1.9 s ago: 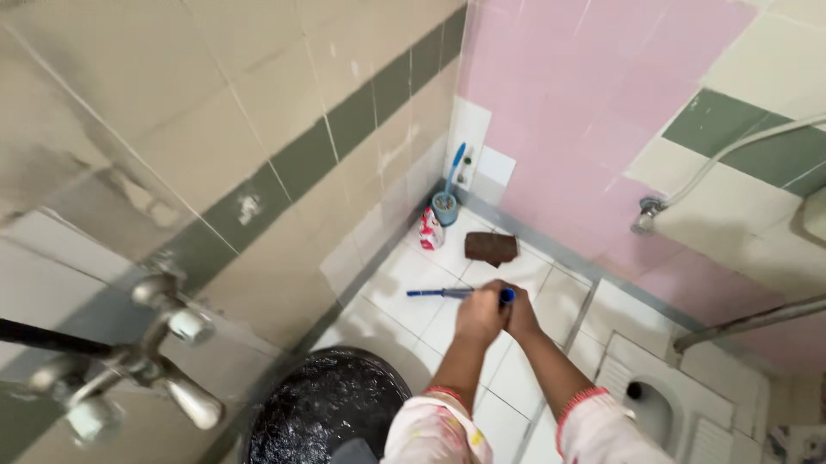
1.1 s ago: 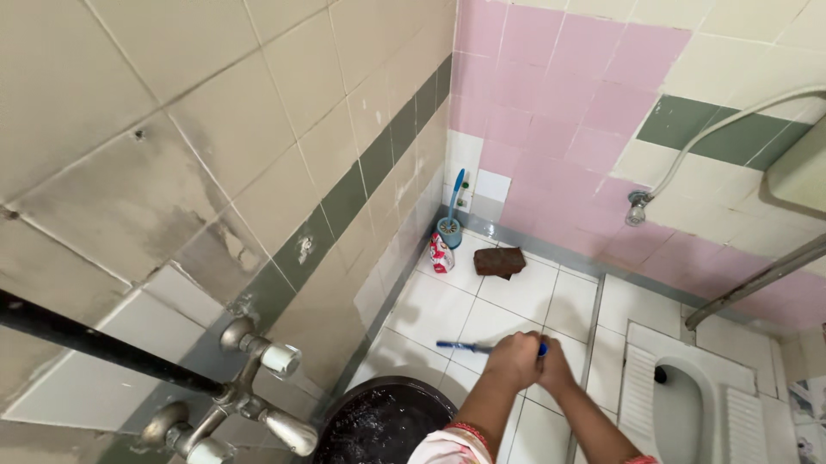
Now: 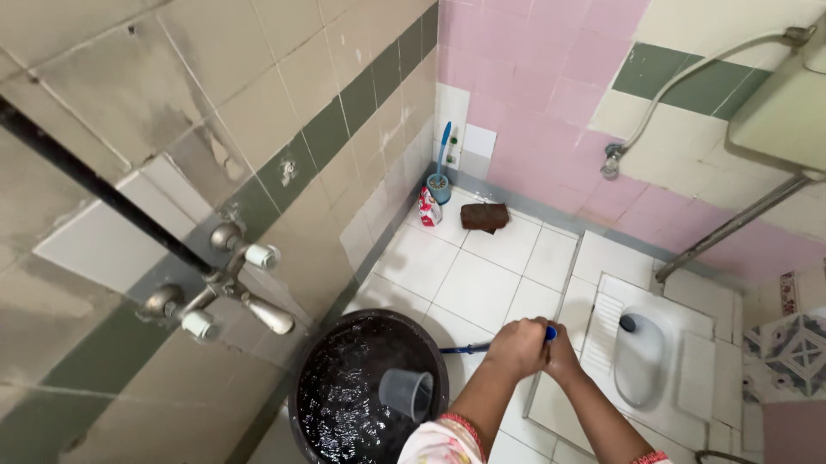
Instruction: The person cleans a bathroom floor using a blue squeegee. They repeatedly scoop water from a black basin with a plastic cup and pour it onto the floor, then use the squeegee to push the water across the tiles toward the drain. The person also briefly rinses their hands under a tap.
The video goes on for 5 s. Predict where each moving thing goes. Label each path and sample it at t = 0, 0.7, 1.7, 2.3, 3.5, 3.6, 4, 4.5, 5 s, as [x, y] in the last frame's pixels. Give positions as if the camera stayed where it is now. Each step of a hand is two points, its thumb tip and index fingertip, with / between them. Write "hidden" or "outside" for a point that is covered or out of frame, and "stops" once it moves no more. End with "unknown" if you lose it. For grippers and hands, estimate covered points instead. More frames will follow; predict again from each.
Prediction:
blue floor squeegee: [480, 348] [502, 325] [496, 364] [500, 396] [549, 372] [554, 344] [573, 272] [580, 291] [586, 346]
left hand: [541, 347]/[538, 337] [534, 363]/[539, 350] [558, 384]/[556, 374] [568, 424]/[565, 407] [614, 391]/[616, 379] [614, 365]/[619, 355] [593, 309]/[600, 291] [602, 343]/[605, 322] [639, 382]/[635, 365]
right hand: [531, 332]/[529, 335] [518, 355]/[522, 351] [535, 379]/[543, 370] [544, 403]/[551, 410] [598, 380]/[587, 378] [612, 350]/[599, 350] [586, 291]/[580, 287] [579, 330]/[581, 316] [599, 379]/[598, 369]

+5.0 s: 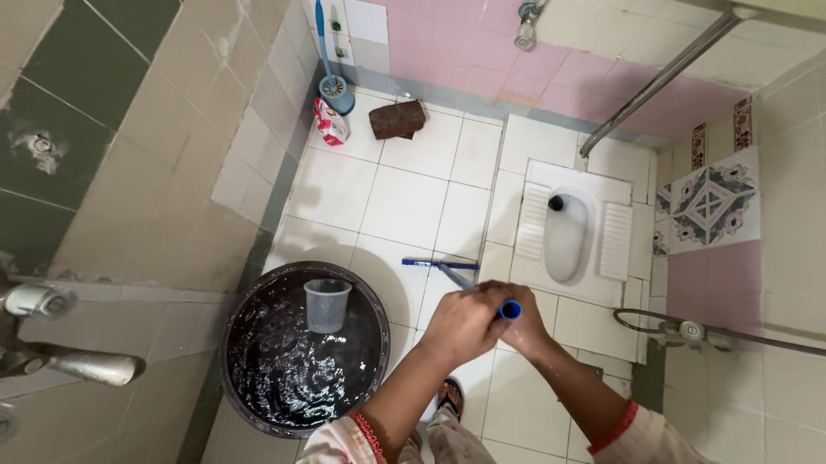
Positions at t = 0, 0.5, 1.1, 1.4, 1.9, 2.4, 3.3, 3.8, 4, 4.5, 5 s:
blue floor squeegee: [460, 280] [460, 159] [460, 166] [456, 231] [408, 245] [318, 186] [447, 240] [428, 159] [428, 180] [437, 296] [434, 415]
left hand: [506, 318]/[503, 300] [488, 205]/[495, 177] [483, 226]/[482, 201] [481, 303]/[487, 276] [446, 289]/[445, 270] [375, 213]/[369, 202] [516, 261]/[516, 238] [454, 199]/[459, 175] [457, 234]/[452, 204] [467, 375]/[468, 345] outside/[468, 455]
right hand: [476, 308]/[478, 295] [478, 180]/[471, 179] [468, 209]/[466, 198] [466, 275]/[465, 264] [429, 275]/[425, 263] [356, 207]/[348, 206] [492, 252]/[483, 237] [446, 185]/[444, 174] [446, 208]/[441, 203] [455, 342]/[449, 330] [451, 440]/[448, 420]

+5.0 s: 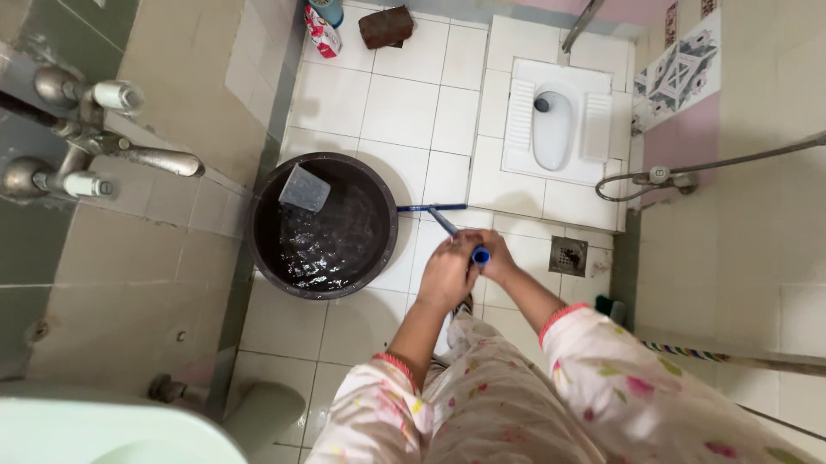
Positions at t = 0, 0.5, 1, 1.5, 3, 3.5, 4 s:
blue floor squeegee: [447, 224] [425, 142] [461, 189] [486, 233] [486, 229] [478, 205] [476, 123]
left hand: [475, 264]/[477, 237] [462, 179]/[457, 159] [505, 242]/[494, 224] [539, 262]/[524, 248] [514, 267]/[505, 247] [522, 223]/[508, 212] [502, 159]/[492, 148]
right hand: [462, 252]/[457, 238] [436, 166]/[433, 166] [466, 230]/[478, 229] [500, 239]/[498, 245] [481, 245]/[479, 251] [479, 219]/[476, 221] [474, 142]/[470, 148]

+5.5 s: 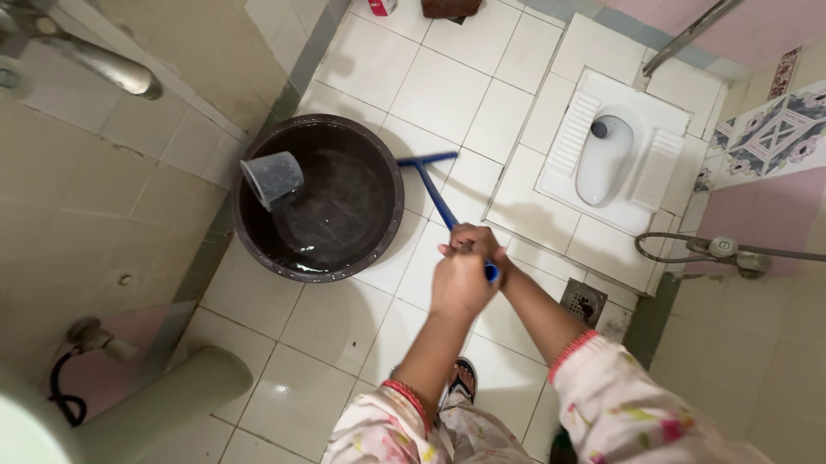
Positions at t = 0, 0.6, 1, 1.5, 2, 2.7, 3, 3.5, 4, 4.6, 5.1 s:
blue floor squeegee: [441, 206] [463, 217] [495, 211] [466, 293] [483, 250] [468, 322] [439, 345] [490, 292] [474, 297] [471, 347] [471, 379]
left hand: [503, 254]/[480, 257] [565, 232]/[556, 218] [516, 268]/[504, 259] [480, 357]/[470, 346] [538, 301]/[521, 276] [516, 379]/[496, 361] [518, 353]/[497, 332] [539, 359]/[516, 327] [499, 354]/[492, 329] [479, 426]/[479, 409] [506, 461]/[497, 447]
right hand: [465, 249]/[458, 248] [497, 230]/[503, 222] [477, 243]/[477, 249] [445, 326]/[445, 330] [489, 236]/[483, 245] [473, 336]/[467, 339] [486, 330]/[482, 323] [495, 299]/[485, 295] [485, 323]/[470, 309] [475, 380]/[464, 367] [473, 402]/[470, 391]

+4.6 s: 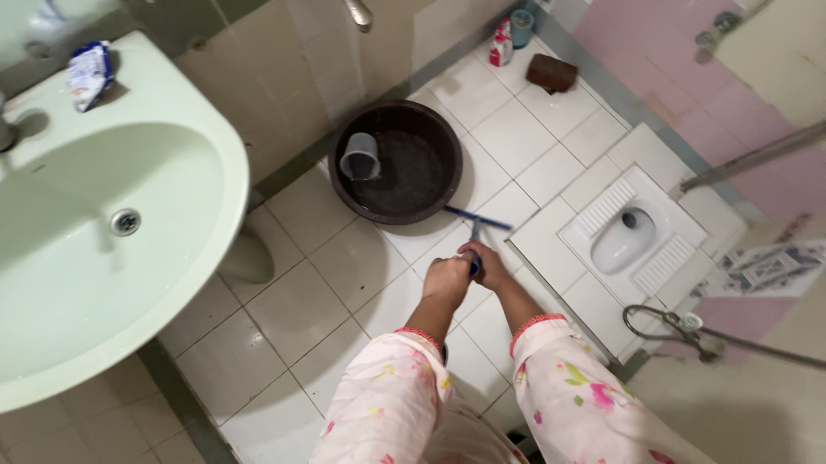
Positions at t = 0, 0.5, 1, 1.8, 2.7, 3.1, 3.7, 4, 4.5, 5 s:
blue floor squeegee: [475, 232] [466, 253] [465, 249] [382, 270] [390, 250] [430, 249] [457, 252] [432, 241] [420, 255] [382, 218]
left hand: [462, 273]/[466, 265] [471, 296]/[469, 286] [482, 290]/[483, 274] [392, 285]/[390, 289] [425, 279]/[415, 284] [483, 274]/[455, 253] [469, 271]/[464, 247] [451, 259]/[454, 251] [440, 273]/[442, 263] [390, 243]/[390, 228]
right hand: [463, 269]/[461, 254] [457, 280]/[456, 277] [461, 274]/[459, 266] [375, 298]/[371, 295] [387, 288]/[399, 287] [447, 272]/[433, 266] [489, 265]/[485, 261] [487, 260]/[480, 257] [467, 276]/[462, 272] [424, 268]/[421, 253]

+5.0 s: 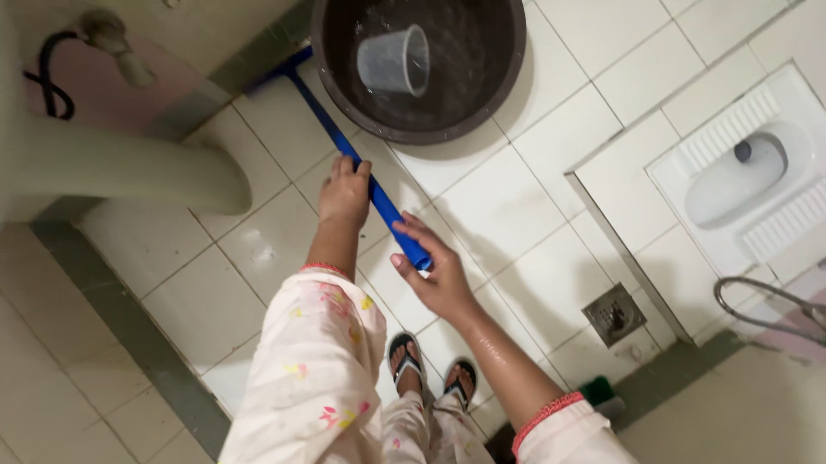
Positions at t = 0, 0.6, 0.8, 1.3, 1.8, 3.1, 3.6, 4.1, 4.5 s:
blue floor squeegee: [346, 150] [339, 152] [334, 145] [347, 135] [339, 157] [300, 161] [358, 193] [312, 167] [327, 178]
left hand: [364, 191]/[368, 166] [362, 208]/[365, 167] [350, 190]/[359, 164] [380, 176]/[377, 164] [361, 196]/[370, 181] [317, 200]/[324, 187] [368, 243]/[372, 232] [319, 210]/[325, 200] [336, 224]/[344, 210]
right hand: [397, 257]/[397, 228] [381, 248]/[366, 229] [374, 232]/[367, 223] [386, 234]/[382, 221] [393, 269]/[387, 257] [343, 272]/[332, 267] [390, 308]/[384, 301] [352, 281]/[337, 268] [353, 280]/[344, 269]

